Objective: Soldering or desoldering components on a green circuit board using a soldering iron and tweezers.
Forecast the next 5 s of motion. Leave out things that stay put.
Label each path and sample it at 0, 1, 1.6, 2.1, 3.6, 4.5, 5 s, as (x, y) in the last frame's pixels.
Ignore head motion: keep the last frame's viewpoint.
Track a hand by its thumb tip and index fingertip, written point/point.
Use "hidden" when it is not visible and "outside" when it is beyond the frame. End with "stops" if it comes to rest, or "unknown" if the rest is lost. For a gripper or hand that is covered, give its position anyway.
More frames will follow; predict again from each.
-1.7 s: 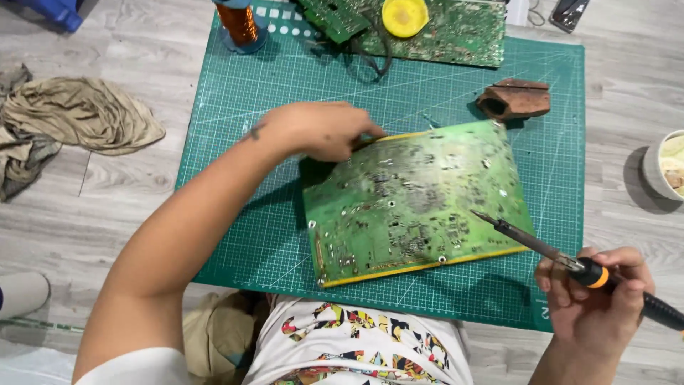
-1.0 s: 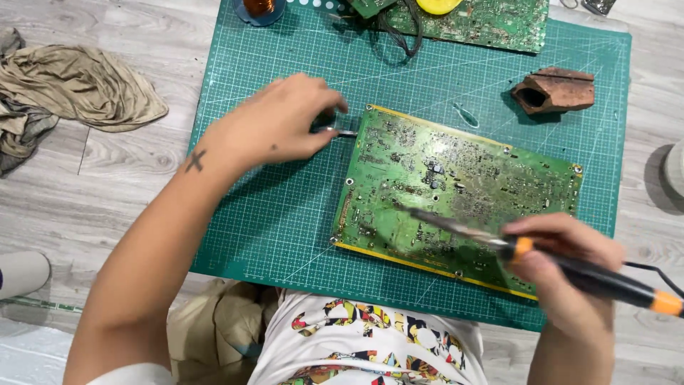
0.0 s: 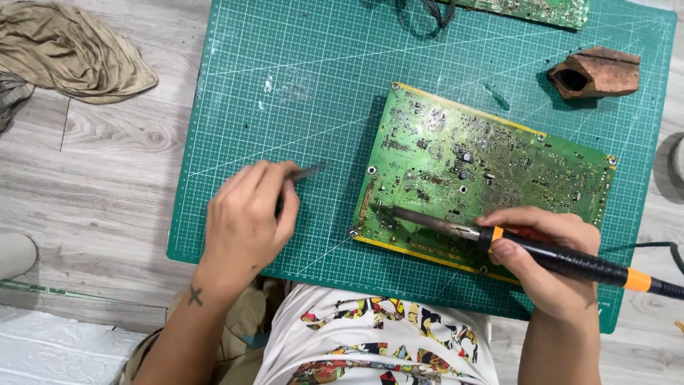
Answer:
black and orange soldering iron: (513, 244) (506, 244) (501, 257) (493, 265) (500, 256) (502, 260) (505, 273)
metal tweezers: (291, 179) (311, 192) (313, 196) (313, 199) (315, 201) (317, 200) (314, 205)
left hand: (288, 183)/(296, 169) (307, 197)/(316, 186) (310, 197)/(316, 191) (310, 200)/(317, 192) (311, 204)/(319, 195) (315, 203)/(322, 193) (314, 210)/(320, 199)
right hand: (498, 249)/(490, 221) (489, 256)/(484, 224) (477, 266)/(474, 237) (469, 272)/(467, 245) (478, 264)/(478, 234) (481, 270)/(481, 238) (488, 286)/(482, 248)

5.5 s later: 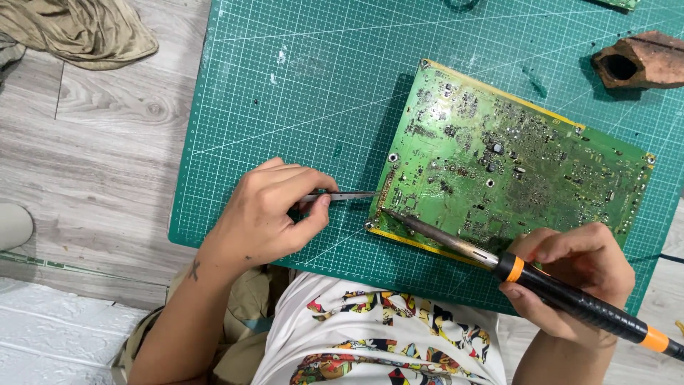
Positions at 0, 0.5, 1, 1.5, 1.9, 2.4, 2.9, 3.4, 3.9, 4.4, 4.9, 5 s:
black and orange soldering iron: (529, 276) (529, 275) (522, 283) (520, 281) (526, 278) (525, 278) (527, 281) (526, 284) (515, 299) (519, 304) (512, 304) (512, 304)
metal tweezers: (326, 197) (325, 199) (323, 200) (323, 201) (323, 203) (324, 198) (310, 176) stops
left hand: (324, 202)/(332, 190) (324, 203)/(331, 193) (323, 203)/(330, 194) (323, 203)/(330, 194) (322, 206)/(330, 197) (320, 202)/(327, 192) (318, 183)/(325, 169) (348, 234)/(343, 232) (358, 236)/(359, 234) (359, 235)/(360, 237) stops
right hand: (509, 287)/(550, 260) (508, 286)/(547, 268) (499, 297)/(536, 277) (498, 292)/(534, 276) (506, 290)/(541, 272) (503, 289)/(539, 270) (506, 290)/(540, 273) (504, 295)/(526, 256) (499, 301)/(525, 286) (506, 305)/(534, 291) (499, 303)/(522, 291) (499, 303)/(522, 291)

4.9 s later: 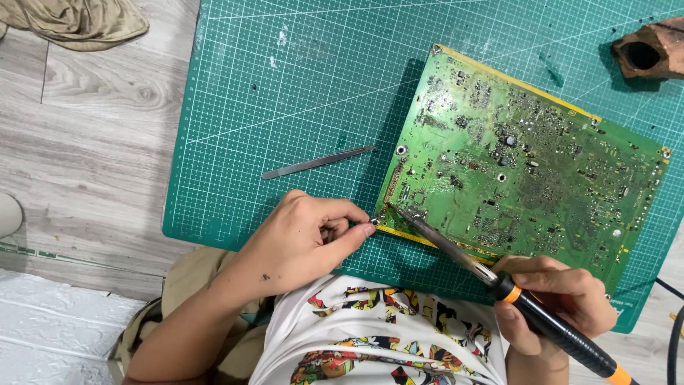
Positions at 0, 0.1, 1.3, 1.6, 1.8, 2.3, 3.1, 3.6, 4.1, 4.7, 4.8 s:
black and orange soldering iron: (522, 302) (521, 302) (512, 305) (520, 300) (527, 300) (517, 289) (518, 288) stops
right hand: (509, 300)/(532, 288) (509, 300)/(532, 288) (494, 305)/(523, 290) (505, 299)/(532, 286) (512, 300)/(541, 287) (503, 289)/(529, 276) (504, 292)/(528, 274) (503, 287)/(530, 273) stops

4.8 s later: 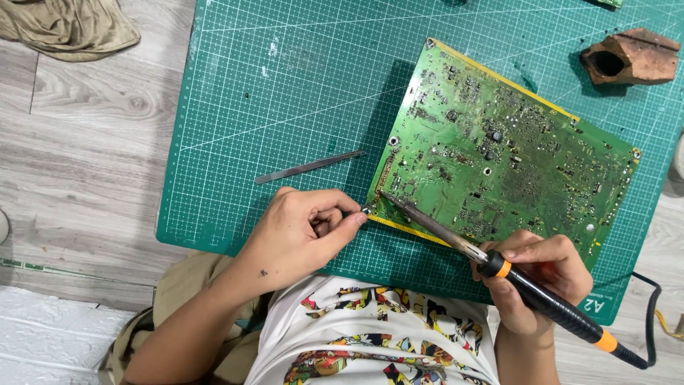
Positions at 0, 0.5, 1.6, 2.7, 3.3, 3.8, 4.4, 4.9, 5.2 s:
large green circuit board with yellow edges: (507, 164) (506, 163) (505, 164) (512, 179) (504, 198) (456, 179) (576, 158) (572, 154) (544, 166)
black and orange soldering iron: (512, 276) (511, 275) (509, 277) (632, 313) (649, 294) (581, 222) outside outside outside
left hand: (358, 222)/(357, 228) (359, 221)/(357, 228) (359, 220)/(357, 230) (352, 238)/(357, 221) (345, 253)/(349, 250) (358, 316)/(355, 321) (535, 142)/(532, 134) unknown
right hand: (497, 277)/(519, 261) (497, 278)/(518, 261) (491, 277)/(516, 263) (641, 342)/(641, 292) (594, 299)/(648, 284) (548, 255)/(569, 243) outside outside outside

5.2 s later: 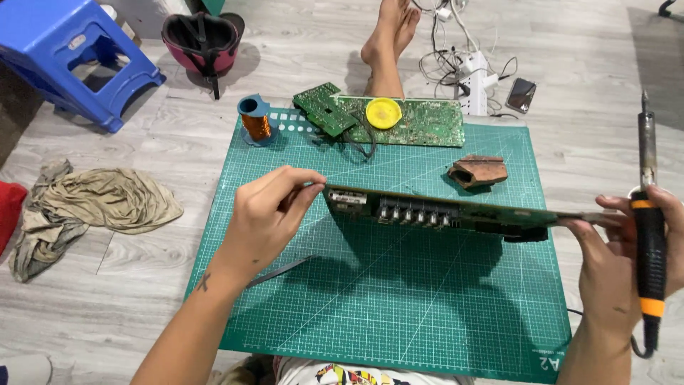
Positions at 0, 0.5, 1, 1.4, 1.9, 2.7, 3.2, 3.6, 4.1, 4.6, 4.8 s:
large green circuit board with yellow edges: (440, 215) (431, 254) (428, 242) (421, 235) (422, 219) stops
black and orange soldering iron: (648, 216) (611, 298) (559, 291) (590, 311) (438, 264) (433, 260) stops
metal tweezers: (280, 272) (280, 272) (280, 272) (280, 272) (300, 255) (316, 277) (321, 285) stops
left hand: (320, 188)/(323, 182) (307, 276)/(310, 276) (313, 274)/(316, 268) (314, 275)/(315, 272) (294, 237)/(301, 225) (305, 242)/(309, 233) (307, 249)/(309, 240) stops
right hand: (572, 218)/(654, 185) (543, 306)/(612, 286) (512, 306)/(552, 274) (594, 331)/(599, 296) (439, 265)/(427, 251) (435, 254)/(441, 251) stops

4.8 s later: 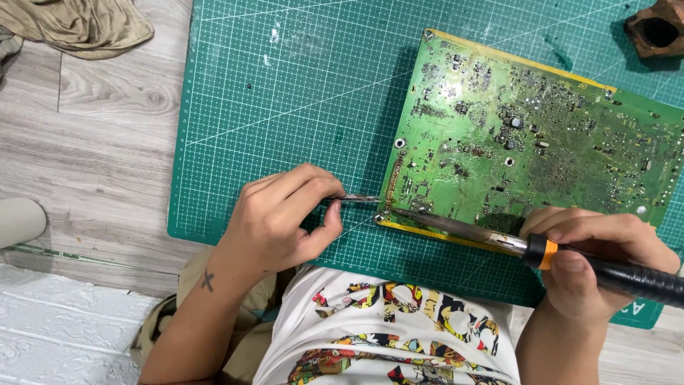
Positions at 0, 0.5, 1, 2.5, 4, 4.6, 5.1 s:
metal tweezers: (332, 198) (336, 201) (346, 207) (340, 207) (299, 172) stops
left hand: (330, 204)/(338, 192) (332, 205)/(340, 196) (337, 206)/(344, 202) (330, 213)/(335, 204) (365, 235)/(365, 234) stops
right hand: (569, 251)/(573, 241) (567, 249)/(573, 242) (567, 252)/(571, 243) (569, 251)/(575, 244) (566, 255)/(567, 244) (561, 252)/(562, 242) (544, 253)/(551, 242)

